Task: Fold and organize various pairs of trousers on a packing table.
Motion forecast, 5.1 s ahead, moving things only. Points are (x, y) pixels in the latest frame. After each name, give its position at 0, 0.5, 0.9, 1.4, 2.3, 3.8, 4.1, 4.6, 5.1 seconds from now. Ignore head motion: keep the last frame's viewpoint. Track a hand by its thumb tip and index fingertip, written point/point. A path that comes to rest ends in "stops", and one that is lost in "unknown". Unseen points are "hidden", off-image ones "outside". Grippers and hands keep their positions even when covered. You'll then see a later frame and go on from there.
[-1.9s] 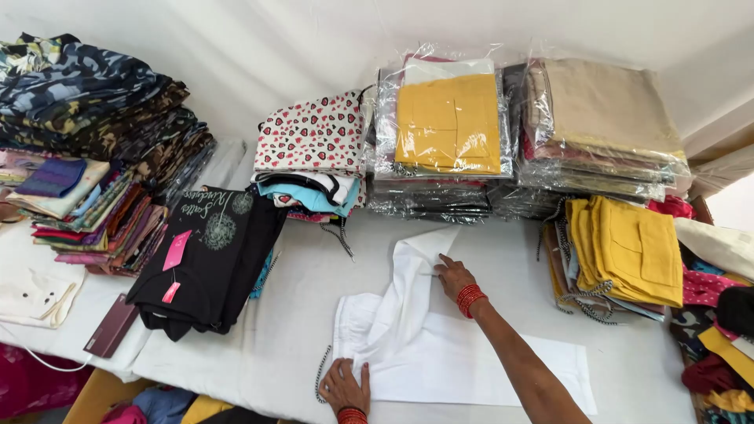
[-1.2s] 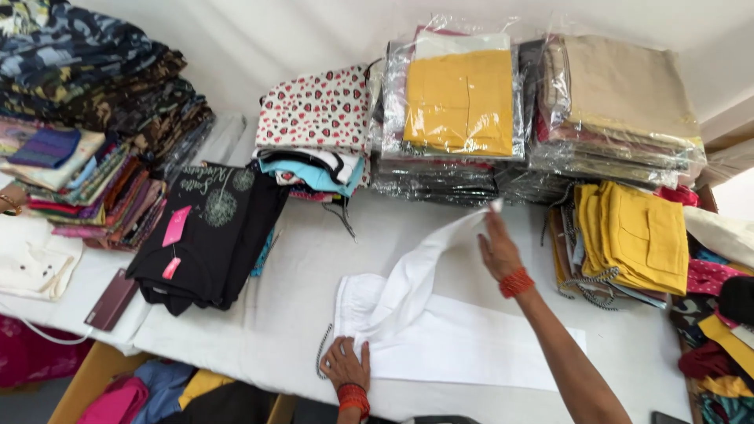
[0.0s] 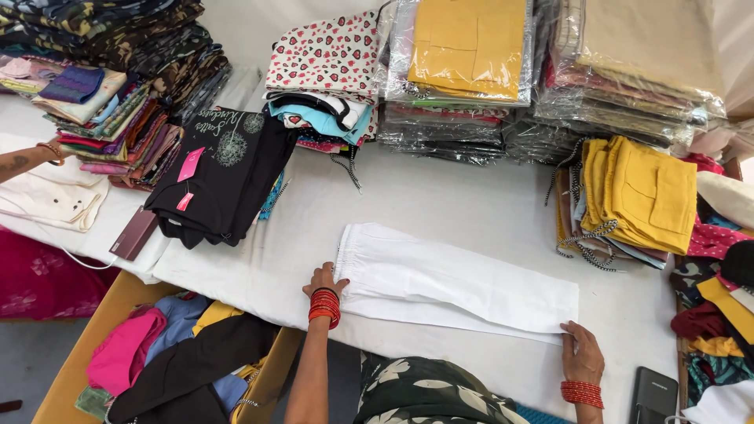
white drawstring trousers: (452, 280) (448, 282) (447, 282) (449, 281) (448, 286) (453, 298) stops
left hand: (346, 281)/(329, 265) (341, 276)/(329, 274) (341, 273)/(327, 253) (346, 300)/(347, 269) (336, 306)/(346, 302) (381, 254)/(391, 243) (371, 267)/(383, 262) (378, 256)/(384, 254) (374, 255)/(372, 240)
right hand: (566, 334)/(568, 326) (570, 329)/(571, 321) (588, 305)/(584, 300) (587, 306)/(586, 302) (574, 337)/(568, 330) (557, 297)/(562, 283) (558, 296)/(560, 284) (564, 298)/(565, 293) (557, 302)/(567, 283)

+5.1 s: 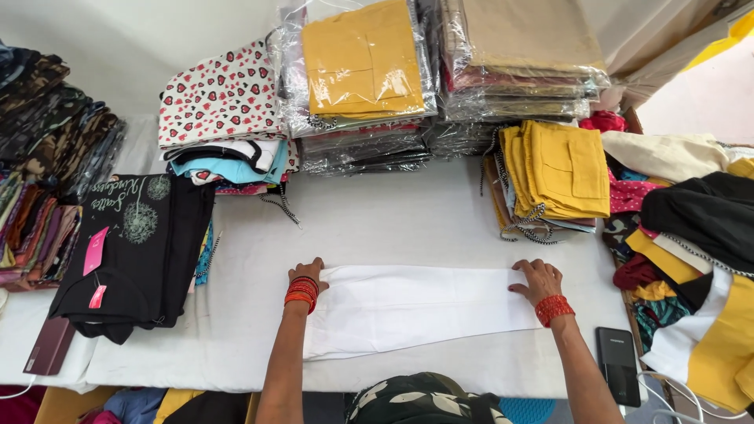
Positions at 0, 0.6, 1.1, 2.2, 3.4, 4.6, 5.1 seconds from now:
white drawstring trousers: (419, 306) (413, 305) (415, 240) (417, 302) stops
left hand: (327, 284)/(321, 269) (315, 298)/(311, 285) (296, 271)/(298, 270) (380, 288)/(384, 277) (404, 332)/(402, 304) (342, 278)/(330, 257) (346, 276)/(336, 253)
right hand: (510, 287)/(515, 266) (520, 277)/(523, 267) (551, 264)/(554, 259) (430, 317)/(437, 288) (413, 317)/(424, 285) (511, 266)/(533, 247) (523, 268)/(548, 251)

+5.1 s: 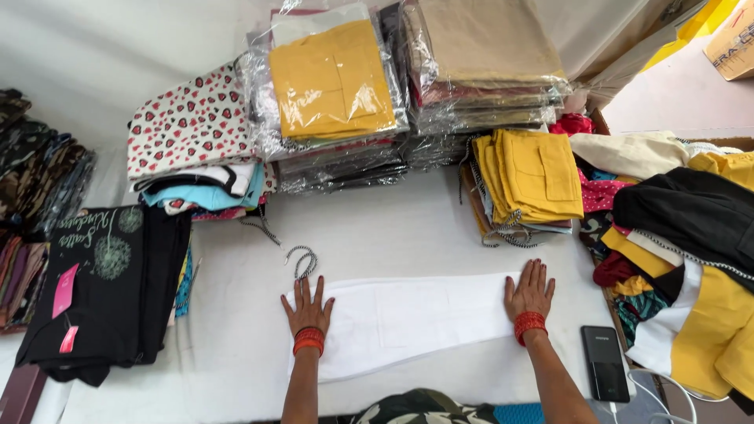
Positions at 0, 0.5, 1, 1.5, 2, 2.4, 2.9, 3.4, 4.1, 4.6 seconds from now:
white drawstring trousers: (412, 318) (412, 318) (412, 318) (412, 318) (412, 318) (406, 316) (395, 368) (404, 330) (410, 317) (410, 317)
left hand: (333, 300)/(320, 277) (393, 330)/(385, 305) (337, 371)/(324, 344) (317, 390)/(315, 366) (300, 387)/(314, 369) (302, 345)/(306, 337) (240, 382)/(241, 374) (287, 300)/(296, 297) (390, 319)/(383, 293) (343, 317)/(327, 296)
right hand: (509, 277)/(531, 259) (389, 337)/(398, 304) (512, 309)/(534, 287) (512, 326)/(540, 311) (527, 314)/(549, 292) (478, 336)/(496, 297) (524, 328)/(525, 332) (509, 296)/(518, 302) (393, 331)/(398, 300) (507, 286)/(531, 269)

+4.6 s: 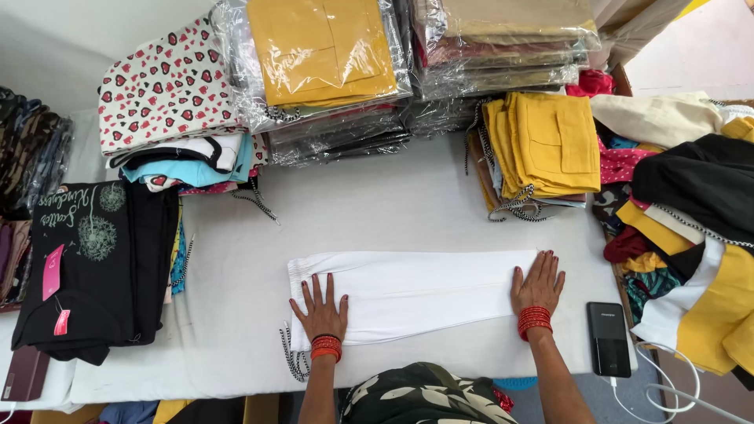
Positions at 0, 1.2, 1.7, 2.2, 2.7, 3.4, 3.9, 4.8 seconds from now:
white drawstring trousers: (415, 293) (415, 293) (415, 293) (415, 293) (415, 293) (415, 293) (412, 301) (382, 303)
left hand: (345, 297)/(329, 275) (334, 269)/(324, 245) (409, 312)/(392, 283) (347, 358)/(311, 337) (366, 328)/(352, 302) (355, 336)/(337, 311) (354, 335)/(338, 311) (394, 297)/(387, 283)
right hand: (518, 267)/(545, 250) (511, 262)/(536, 241) (513, 265)/(538, 244) (500, 290)/(526, 268) (424, 316)/(435, 283) (523, 294)/(549, 285) (516, 298)/(544, 293) (451, 316)/(451, 305)

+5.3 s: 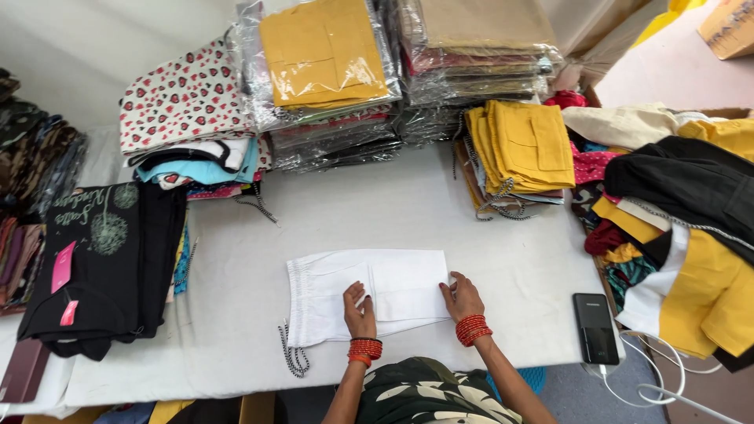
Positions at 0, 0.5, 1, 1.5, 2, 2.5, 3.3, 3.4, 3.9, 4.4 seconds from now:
white drawstring trousers: (371, 293) (372, 292) (423, 283) (397, 281) (383, 283) (384, 290) stops
left hand: (367, 298)/(357, 282) (394, 311)/(390, 288) (432, 305)/(434, 280) (426, 308)/(430, 289) (412, 336)/(411, 325) (389, 359)/(395, 353) (379, 300)/(362, 276) (365, 291)/(344, 273) (354, 271)/(343, 268) (360, 282)/(336, 268)
right hand: (442, 286)/(452, 275) (440, 283)/(451, 283) (492, 268)/(501, 268) (431, 271)/(437, 265) (368, 288)/(376, 282) (405, 275)/(403, 265) (390, 316)/(394, 282) (390, 316)/(394, 282) (387, 291)/(394, 259) (397, 296)/(403, 264)

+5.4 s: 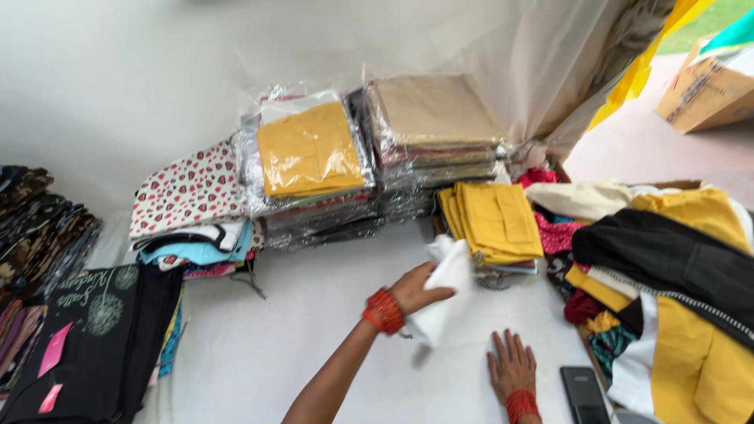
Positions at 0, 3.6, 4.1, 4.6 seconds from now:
white drawstring trousers: (438, 292) (493, 211) stops
black trousers: (669, 259) (692, 269) (384, 353) (336, 350)
left hand: (454, 291)/(444, 272) (444, 410)/(444, 398) (412, 379)/(411, 371) (322, 379)/(304, 353)
right hand: (487, 354)/(496, 333) (711, 260)/(712, 256) (486, 273)/(474, 263) (441, 341)/(441, 329)

